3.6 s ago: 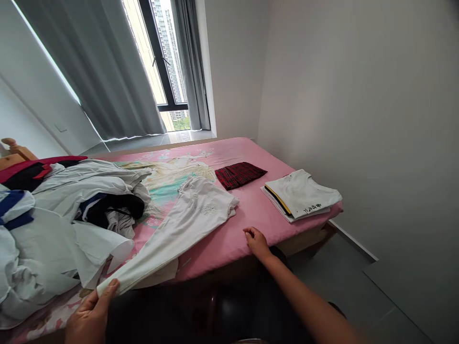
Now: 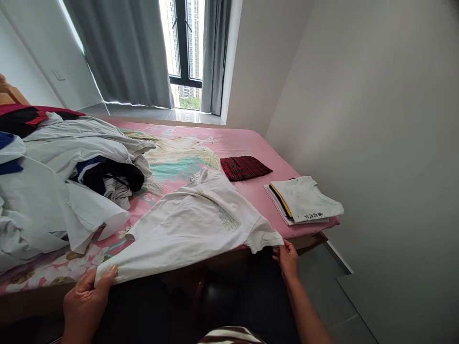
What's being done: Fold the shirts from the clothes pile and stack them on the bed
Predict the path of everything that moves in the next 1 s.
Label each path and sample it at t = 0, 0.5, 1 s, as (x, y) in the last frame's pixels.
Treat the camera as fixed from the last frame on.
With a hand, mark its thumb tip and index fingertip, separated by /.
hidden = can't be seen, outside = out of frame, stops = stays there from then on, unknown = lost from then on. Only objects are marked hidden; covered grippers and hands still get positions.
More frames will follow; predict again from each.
right hand: (280, 241)/(281, 239) (286, 242)/(283, 240) (264, 242)/(256, 246)

